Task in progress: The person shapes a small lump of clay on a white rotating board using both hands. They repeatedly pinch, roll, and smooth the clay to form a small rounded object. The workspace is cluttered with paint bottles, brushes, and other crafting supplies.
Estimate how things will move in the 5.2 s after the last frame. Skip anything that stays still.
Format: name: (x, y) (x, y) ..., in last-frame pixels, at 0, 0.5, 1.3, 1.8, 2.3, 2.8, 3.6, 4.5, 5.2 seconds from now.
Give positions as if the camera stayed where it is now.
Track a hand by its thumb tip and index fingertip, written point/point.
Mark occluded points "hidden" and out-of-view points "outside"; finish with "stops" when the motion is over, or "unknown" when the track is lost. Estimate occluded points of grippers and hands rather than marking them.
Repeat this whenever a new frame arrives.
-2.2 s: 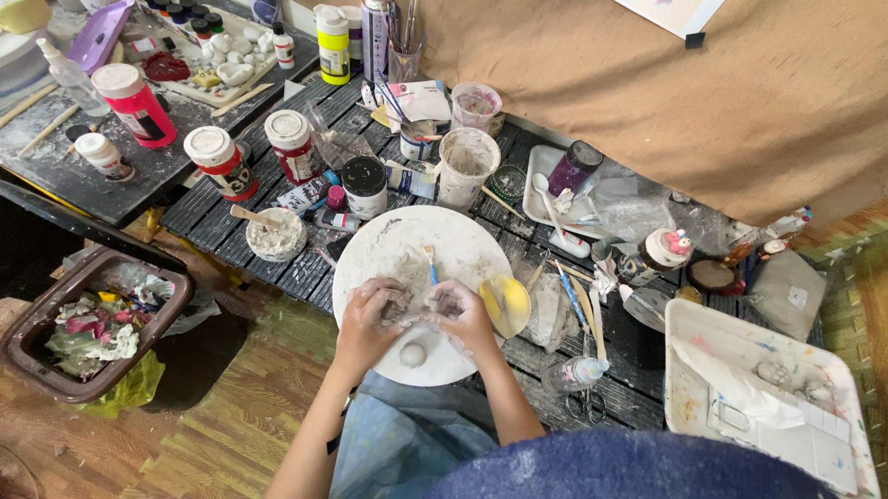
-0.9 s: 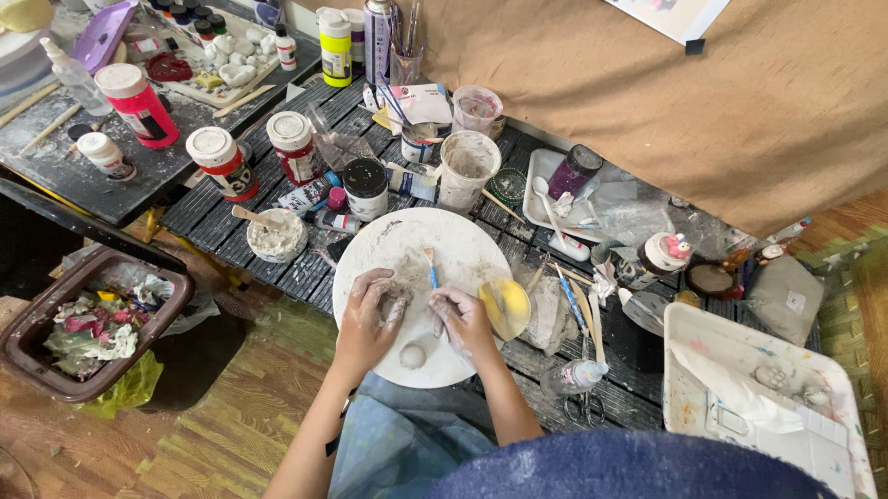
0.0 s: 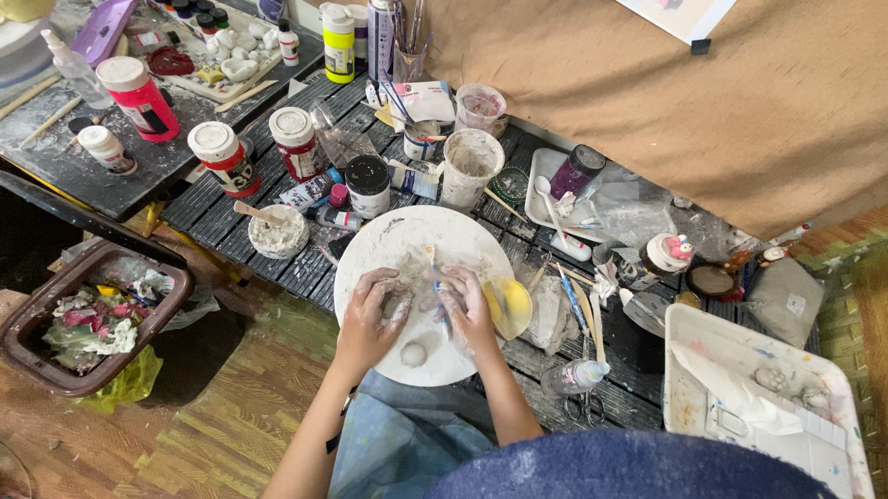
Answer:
left hand: (407, 305)/(400, 285) (404, 305)/(400, 286) (403, 306)/(398, 286) (400, 309)/(394, 290) (443, 374)/(416, 314) (433, 370)/(417, 320) (441, 367)/(425, 317) (420, 366)/(398, 319) (408, 283)/(387, 237)
right hand: (444, 294)/(446, 275) (443, 297)/(438, 279) (440, 298)/(432, 290) (430, 316)/(427, 302) (437, 301)/(434, 290) (435, 300)/(433, 290) (416, 291)/(419, 279) (418, 300)/(420, 261) (402, 369)/(412, 313)

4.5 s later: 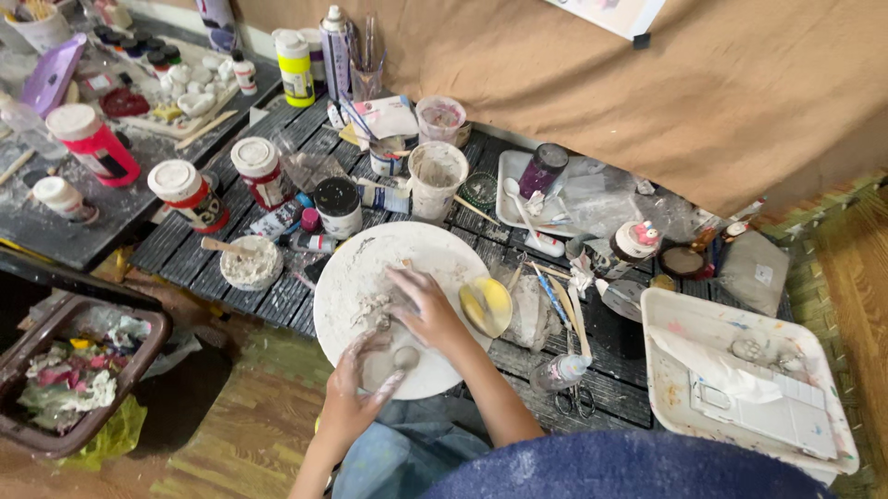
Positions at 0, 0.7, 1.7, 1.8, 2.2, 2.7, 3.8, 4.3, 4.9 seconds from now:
clear plastic bag of small metal pins: (305, 164) (305, 164) (305, 164) (305, 164) (309, 153) (302, 118) (383, 330) stops
left hand: (400, 375)/(372, 331) (374, 295)/(349, 252) (361, 316)/(362, 293) (333, 283)/(330, 261) (321, 175)/(308, 172) (302, 135)/(291, 116) (364, 305)/(363, 290) (374, 317)/(372, 307) (380, 322)/(373, 314)
right hand: (391, 310)/(389, 271) (379, 380)/(384, 324) (437, 349)/(431, 336) (444, 336)/(438, 325) (460, 313)/(459, 299) (459, 318)/(456, 308) (412, 320)/(410, 290) (390, 339)/(404, 309) (385, 350)/(401, 322)

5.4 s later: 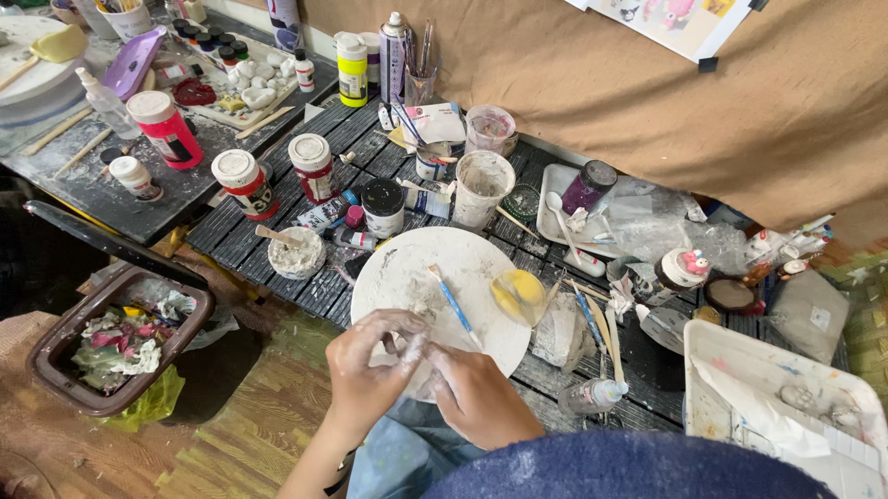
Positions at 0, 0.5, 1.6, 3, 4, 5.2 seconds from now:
clear plastic bag of small metal pins: (423, 353) (426, 330) (417, 316) (427, 308) (455, 299) (433, 173)
left hand: (423, 335)/(415, 324) (350, 328)/(315, 289) (400, 330)/(384, 300) (399, 318)/(391, 296) (423, 309)/(435, 291) (412, 185)/(424, 182)
right hand: (437, 381)/(426, 349) (466, 343)/(449, 308) (459, 355)/(449, 337) (444, 361)/(446, 339) (457, 339)/(472, 305) (485, 334)/(489, 324)

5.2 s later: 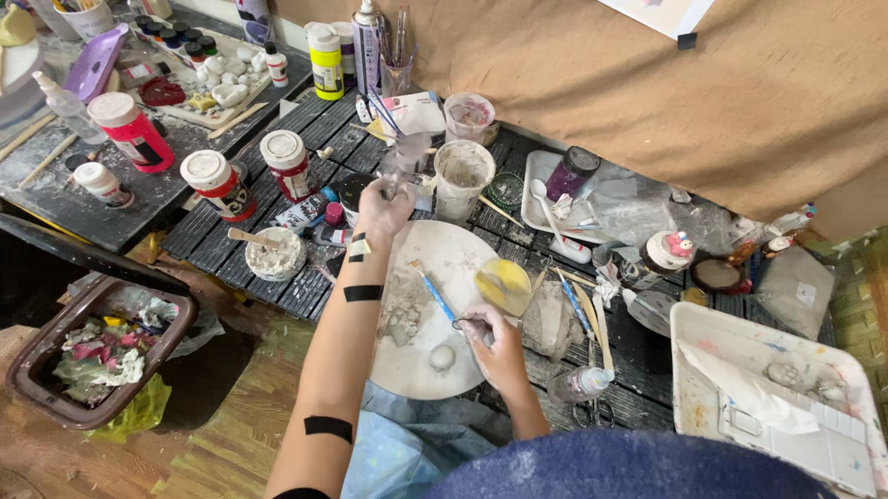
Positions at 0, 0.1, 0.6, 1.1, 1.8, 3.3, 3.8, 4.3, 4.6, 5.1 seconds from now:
small rounded gray clay figure: (441, 358) (441, 358) (441, 358) (441, 358) (398, 357) (402, 357) (406, 361) (404, 360) (390, 358) (373, 374)
clear plastic bag of small metal pins: (402, 164) (403, 166) (347, 200) stops
small dark clay scrap: (480, 333) (484, 333) (518, 345) (488, 367) hidden (454, 377) (459, 374) (461, 382) (452, 365) (440, 357)
left hand: (385, 177)/(398, 173) (372, 188)/(394, 178) (362, 305)/(351, 280) (435, 381)/(401, 326) (422, 373)/(396, 325) (396, 360)/(422, 346) (403, 363)/(426, 347) (409, 368)/(421, 344) (396, 365)/(406, 344) (371, 371)/(392, 358)
right hand: (463, 325)/(467, 315) (471, 325)/(471, 314) (500, 344)/(504, 328) (465, 367)/(479, 365) (471, 378)/(487, 352) (428, 377)/(431, 369) (435, 372)/(435, 365) (434, 375)/(438, 369) (427, 357)/(429, 356) (391, 338)/(385, 307)

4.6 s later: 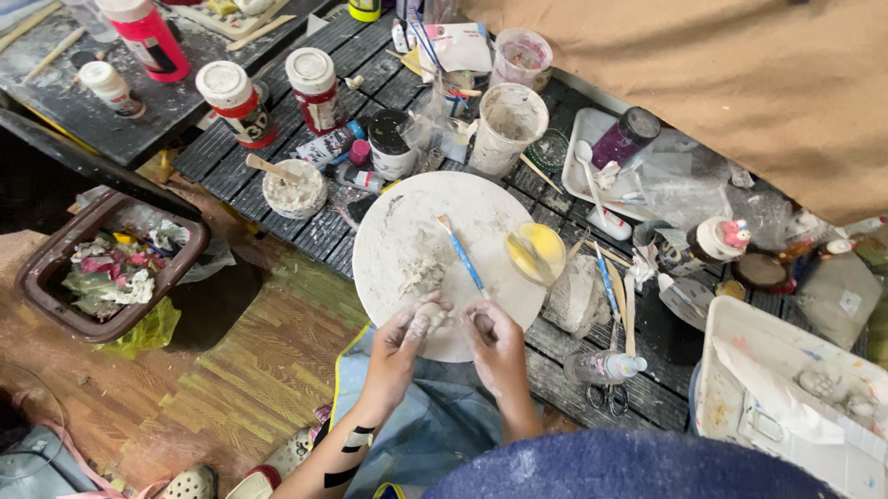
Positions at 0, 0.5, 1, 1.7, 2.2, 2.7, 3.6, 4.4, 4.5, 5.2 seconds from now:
small rounded gray clay figure: (430, 317) (413, 331) (415, 331) (455, 329) (449, 330) (457, 313) (451, 315) (452, 304) (454, 303) (453, 292)
small dark clay scrap: (483, 326) (471, 316) (459, 305) (523, 336) (519, 335) (486, 334) (483, 341) (488, 339) stops
left hand: (425, 319)/(437, 298) (398, 321)/(419, 309) (421, 352)/(414, 309) (460, 354)/(461, 308) (453, 353)/(449, 295) (459, 337)/(443, 271) (462, 337)/(447, 276) (458, 320)/(416, 267) (460, 321)/(426, 267) (434, 303)/(456, 284)
right hand: (458, 315)/(459, 313) (421, 290)/(418, 257) (435, 309)/(448, 262) (499, 328)/(518, 331) (494, 325)/(502, 326) (472, 338)/(470, 312) (476, 332)/(463, 328) (485, 324)/(471, 313) (487, 322)/(472, 314) (497, 320)/(476, 313)

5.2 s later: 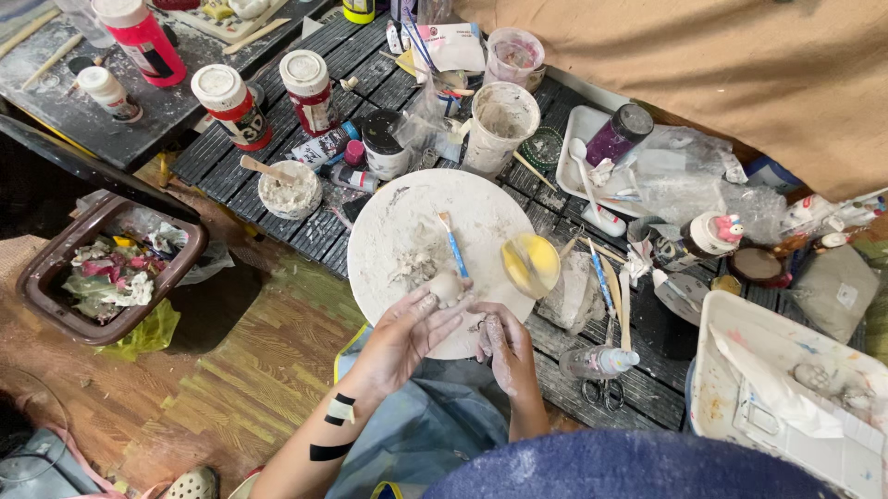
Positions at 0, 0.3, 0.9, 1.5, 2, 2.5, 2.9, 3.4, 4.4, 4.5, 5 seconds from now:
small rounded gray clay figure: (445, 288) (437, 288) (434, 299) (443, 308) (449, 321) (454, 326) (456, 327) (461, 338) (463, 334) (461, 332) (452, 332)
small dark clay scrap: (487, 333) (487, 333) (485, 333) (487, 332) (484, 333) (485, 339) (484, 342) (494, 344) hidden hidden (498, 360)
left hand: (427, 300)/(449, 280) (411, 292)/(447, 293) (406, 293)/(449, 292) (428, 311)/(446, 283) (433, 313)/(452, 312) (442, 320)/(454, 336) (446, 324)/(457, 334) (458, 357)/(462, 325) (456, 356)/(461, 320) (449, 353)/(453, 312) (448, 350)/(457, 312)
right hand: (490, 316)/(470, 310) (492, 314)/(471, 309) (490, 315)/(471, 311) (486, 316)/(472, 309) (458, 340)/(465, 304) (456, 345)/(464, 304) (458, 344)/(467, 311) (474, 348)/(473, 327) (508, 325)/(494, 327) (494, 332)/(487, 328) (468, 346)/(476, 334)

